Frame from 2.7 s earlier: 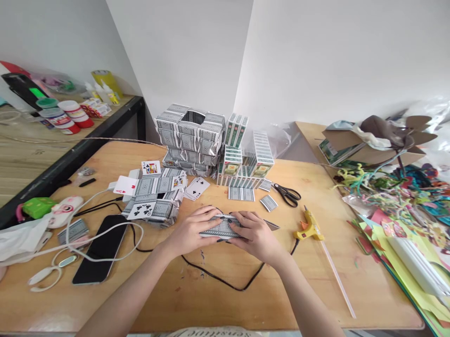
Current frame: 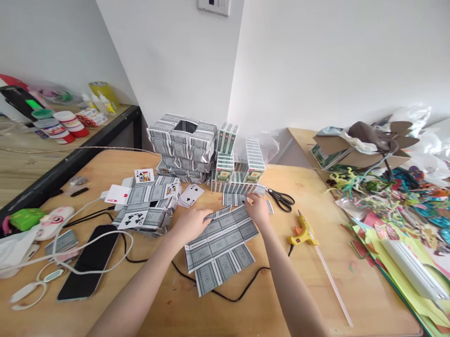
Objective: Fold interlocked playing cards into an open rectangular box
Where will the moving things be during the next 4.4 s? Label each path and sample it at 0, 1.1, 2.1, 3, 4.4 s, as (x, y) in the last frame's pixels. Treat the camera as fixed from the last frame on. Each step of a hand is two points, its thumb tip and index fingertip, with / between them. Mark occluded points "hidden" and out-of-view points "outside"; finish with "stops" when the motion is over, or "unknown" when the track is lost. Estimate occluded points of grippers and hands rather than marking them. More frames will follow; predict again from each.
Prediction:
black-suit playing card: (191, 195) (230, 198) (263, 201) (241, 205) (236, 210)
left hand: (211, 219)/(215, 214) (222, 205)/(228, 201) (226, 212)/(226, 212) (222, 213)/(224, 210) (225, 215)/(227, 215)
right hand: (246, 201)/(244, 195) (238, 195)/(230, 203) (262, 205)/(261, 202) (251, 208)/(246, 207) (248, 206)/(236, 206)

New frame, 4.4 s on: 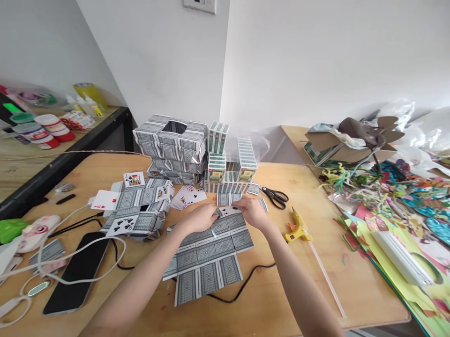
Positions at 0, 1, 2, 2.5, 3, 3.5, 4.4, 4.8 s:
left hand: (218, 216)/(221, 216) (218, 216)/(220, 215) (215, 208)/(213, 218) (216, 206)/(215, 212) (218, 207)/(217, 212) (221, 208)/(220, 212) (222, 212)/(222, 215) (217, 218)/(228, 209)
right hand: (241, 206)/(230, 207) (234, 214)/(230, 215) (219, 232)/(215, 207) (225, 214)/(220, 208) (221, 211)/(224, 216) (223, 212)/(226, 217) (232, 223)/(232, 220) (236, 222)/(235, 219)

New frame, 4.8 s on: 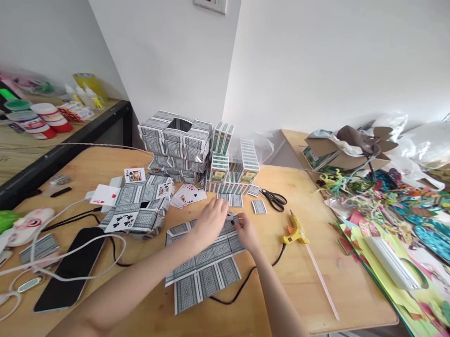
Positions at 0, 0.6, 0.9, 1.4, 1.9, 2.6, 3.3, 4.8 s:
sheet of interlocked playing cards: (204, 260) (202, 249) (202, 249) (202, 249) (202, 249) (202, 248) (203, 248) (206, 255)
black-suit playing card: (231, 216) (225, 213) (225, 212) (224, 212) (224, 211) (223, 210) (224, 210) (224, 205)
left hand: (218, 217)/(229, 208) (227, 254)/(227, 234) (228, 252)/(226, 232) (227, 251)/(226, 230) (227, 251)/(226, 230) (227, 251)/(227, 235) (230, 245)/(228, 237) (225, 204)/(221, 207)
right hand: (236, 222)/(235, 219) (235, 216)/(234, 217) (234, 212)/(235, 216) (235, 208)/(237, 213) (237, 208)/(238, 212) (230, 210)/(234, 215) (232, 207)/(235, 213) (236, 219)/(233, 210)

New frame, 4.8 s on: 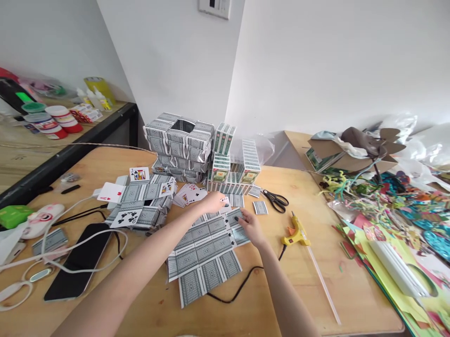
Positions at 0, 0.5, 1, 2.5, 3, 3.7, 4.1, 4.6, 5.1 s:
sheet of interlocked playing cards: (206, 254) (205, 253) (206, 253) (215, 264) (216, 262) (215, 267) stops
black-suit playing card: (225, 205) (226, 205) (226, 204) (228, 219) (227, 218) (223, 220) (221, 219) (221, 221) (216, 220)
left hand: (225, 204)/(222, 207) (228, 204)/(225, 207) (228, 205)/(225, 209) (217, 214)/(223, 213) (209, 218)/(211, 222) (213, 214)/(222, 212) (211, 215)/(216, 210) (212, 218)/(216, 219) (208, 220)/(210, 222)
right hand: (236, 219)/(233, 210) (238, 219)/(235, 211) (237, 219)/(233, 210) (234, 215)/(223, 210) (233, 215)/(222, 212) (232, 219)/(222, 213) (231, 221)/(222, 213) (228, 221)/(222, 218) (226, 222)/(218, 215)

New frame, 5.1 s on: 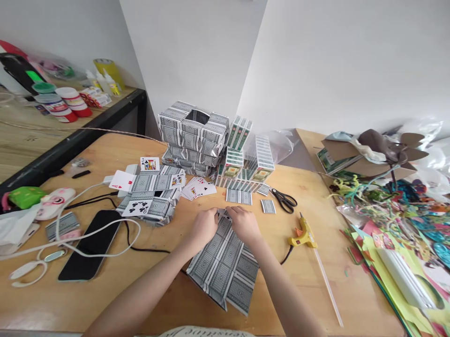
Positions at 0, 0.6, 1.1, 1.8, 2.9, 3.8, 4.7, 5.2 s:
sheet of interlocked playing cards: (224, 262) (222, 264) (223, 262) (225, 262) (223, 259) (220, 258) (219, 251) (222, 241)
left hand: (216, 215)/(218, 217) (217, 219)/(221, 216) (219, 220)/(224, 218) (223, 242)/(230, 229) (223, 283)/(236, 244) (216, 217)/(219, 221) (217, 207)/(220, 209) (201, 208)/(206, 207)
right hand: (235, 218)/(226, 211) (231, 220)/(223, 214) (237, 218)/(229, 214) (231, 216)/(231, 220) (230, 219)/(231, 220) (227, 213)/(223, 212) (240, 220)/(232, 215) (242, 216)/(242, 204)

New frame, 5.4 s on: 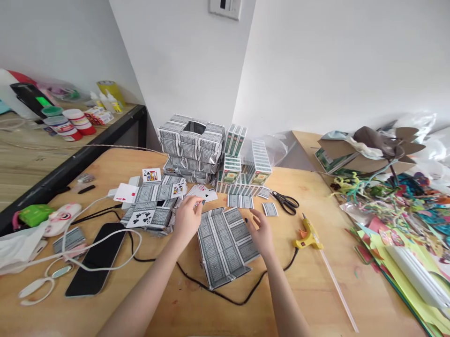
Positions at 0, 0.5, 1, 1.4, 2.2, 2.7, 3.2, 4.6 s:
sheet of interlocked playing cards: (224, 245) (224, 245) (224, 245) (226, 246) (227, 254) (227, 256) (228, 261) (226, 254)
red-suit playing card: (209, 194) (211, 197) (222, 201) (239, 203) (238, 210) (234, 209) hidden hidden
left hand: (200, 204)/(204, 202) (206, 203)/(205, 191) (216, 206)/(222, 196) (219, 218)/(217, 207) (221, 212)/(225, 209) (223, 213)/(229, 211) (225, 216)/(229, 214) (219, 214)/(224, 213)
right hand: (250, 220)/(249, 211) (251, 225)/(248, 220) (242, 211)/(243, 198) (245, 206)/(247, 206) (252, 210)/(240, 209) (252, 210)/(238, 209) (242, 211)/(231, 215) (235, 221)/(230, 208)

